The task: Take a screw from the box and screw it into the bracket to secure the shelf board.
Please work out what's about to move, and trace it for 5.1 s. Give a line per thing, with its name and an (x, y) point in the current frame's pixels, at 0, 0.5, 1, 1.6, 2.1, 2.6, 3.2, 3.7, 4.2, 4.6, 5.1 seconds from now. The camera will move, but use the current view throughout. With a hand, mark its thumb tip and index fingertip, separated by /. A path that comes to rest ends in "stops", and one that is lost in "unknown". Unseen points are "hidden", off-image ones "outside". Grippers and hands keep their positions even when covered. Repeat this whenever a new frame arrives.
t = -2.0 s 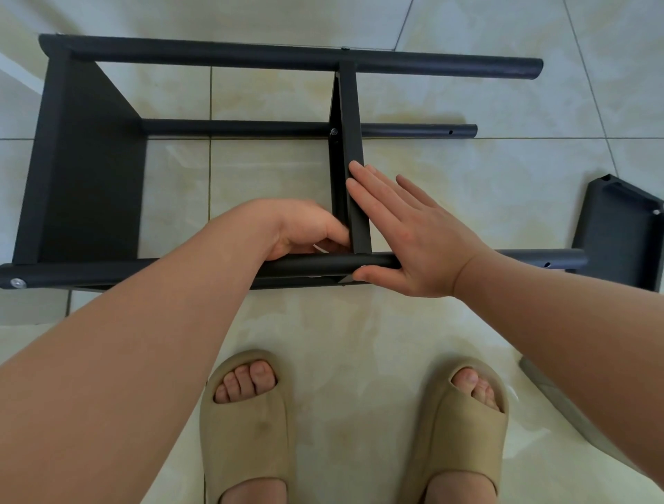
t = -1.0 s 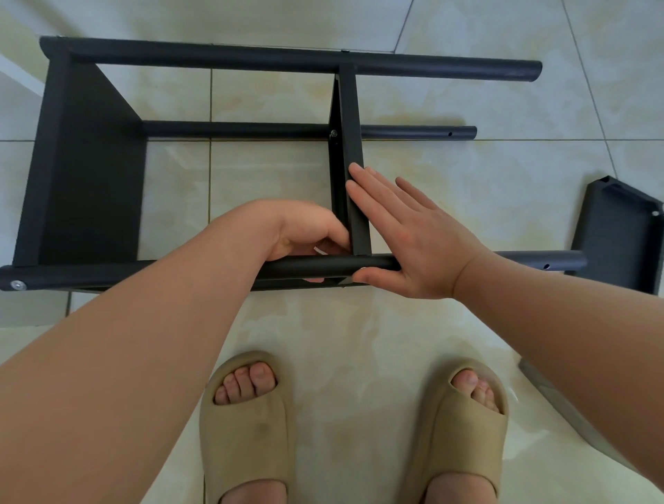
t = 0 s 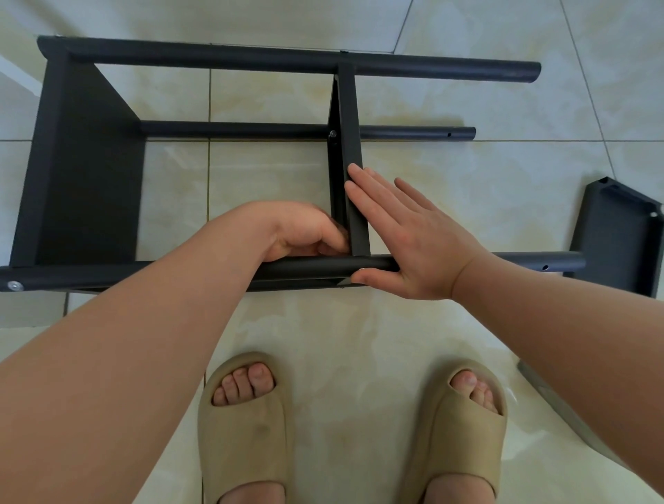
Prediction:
left hand: (341, 258)/(355, 263) (343, 258)/(354, 263) (342, 256)/(352, 263) (343, 257)/(354, 260) (352, 253)/(360, 263) (341, 258)/(358, 249) (340, 258)/(355, 253) (344, 258)/(354, 261) (342, 256)/(357, 255) (337, 257)/(352, 255) (347, 255)/(352, 257)

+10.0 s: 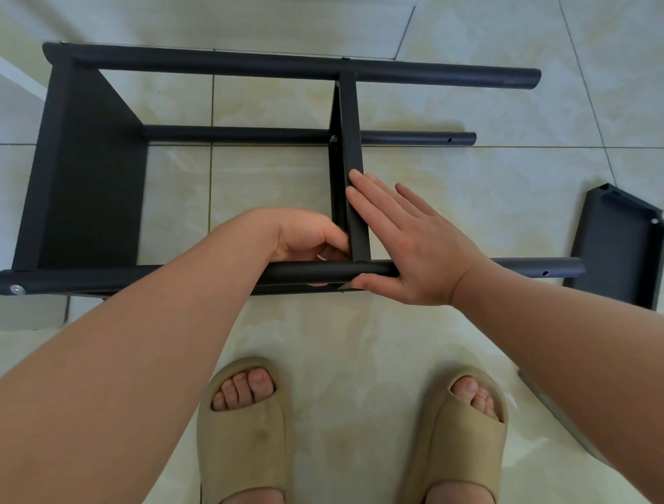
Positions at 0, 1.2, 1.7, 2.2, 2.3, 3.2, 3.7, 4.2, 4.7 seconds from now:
left hand: (352, 257)/(363, 270) (352, 262)/(360, 271) (354, 259)/(359, 268) (344, 264)/(360, 263) (346, 260)/(359, 261) (344, 262)/(360, 261) (346, 263)/(357, 267) (344, 262)/(360, 262) (343, 265)/(346, 266)

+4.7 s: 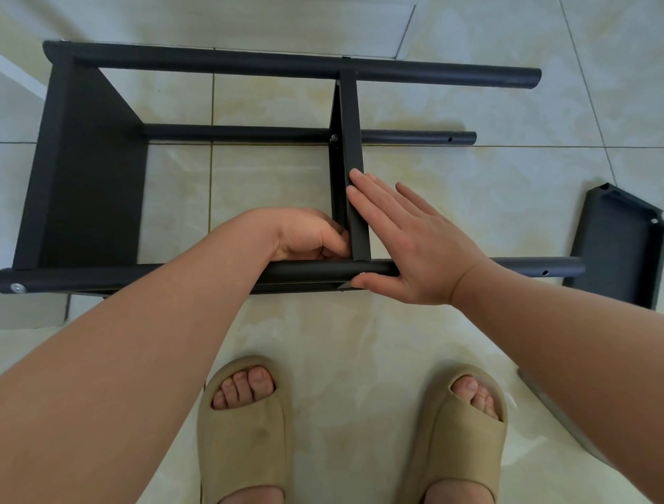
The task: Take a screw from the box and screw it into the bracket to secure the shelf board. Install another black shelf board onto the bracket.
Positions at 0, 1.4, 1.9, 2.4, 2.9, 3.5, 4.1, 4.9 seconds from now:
black shelf rack frame: (343, 162) (343, 162) (343, 162) (343, 162) (353, 168) (378, 126) hidden hidden
left hand: (343, 264)/(346, 265) (347, 258)/(362, 264) (344, 263)/(352, 266) (324, 226)/(342, 224) (373, 112)/(392, 55) (391, 9)/outside unknown
right hand: (350, 273)/(355, 187) (350, 274)/(355, 186) (350, 272)/(355, 187) (349, 275)/(353, 187) (400, 270)/(400, 213) (437, 263)/(448, 256) outside unknown

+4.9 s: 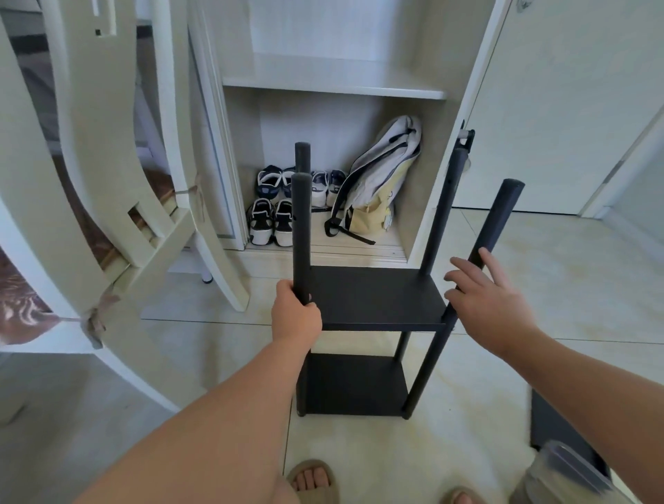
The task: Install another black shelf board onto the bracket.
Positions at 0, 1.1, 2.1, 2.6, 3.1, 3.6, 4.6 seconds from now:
black shelf board: (560, 432) (560, 432) (560, 432) (570, 421) (582, 407) outside outside
left hand: (307, 302)/(301, 287) (322, 311)/(313, 303) (514, 443)/(499, 428) (552, 426)/(535, 424) (552, 399)/(556, 402) (638, 362)/(647, 380) outside
right hand: (479, 309)/(466, 299) (470, 292)/(479, 291) (590, 433)/(597, 404) (586, 441)/(603, 430) (614, 425)/(619, 426) outside outside

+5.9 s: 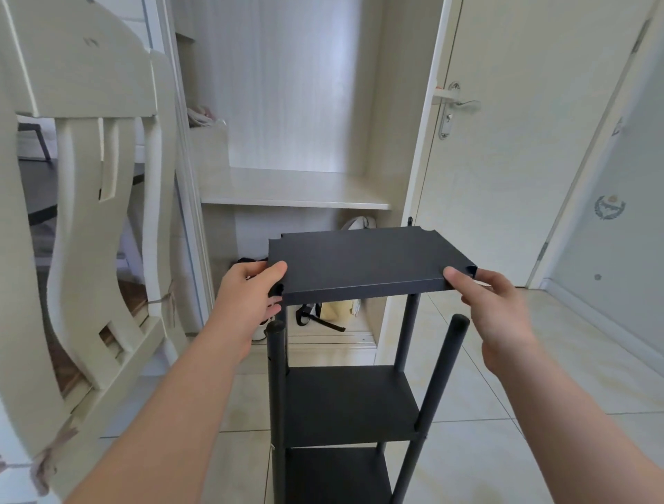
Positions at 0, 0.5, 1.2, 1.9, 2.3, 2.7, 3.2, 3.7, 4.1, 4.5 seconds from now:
black shelf board: (368, 260) (367, 290) (362, 295) (362, 312) (363, 316) (363, 321) (363, 324) (363, 325) (363, 329) (360, 329)
left hand: (282, 261)/(277, 262) (288, 290)/(282, 296) (282, 301)/(277, 296) (284, 312)/(283, 313) (285, 319)/(285, 318) (287, 324)/(291, 324) (288, 326)/(294, 326) (289, 329)/(294, 329) (286, 333)/(290, 335) (277, 335)/(286, 332)
right hand: (448, 265)/(463, 267) (459, 284)/(464, 297) (449, 298)/(458, 310) (445, 318)/(451, 322) (448, 327)/(453, 328) (452, 334)/(446, 331) (450, 333)/(447, 336) (455, 337)/(446, 338) (456, 340)/(447, 340) (462, 323)/(451, 343)

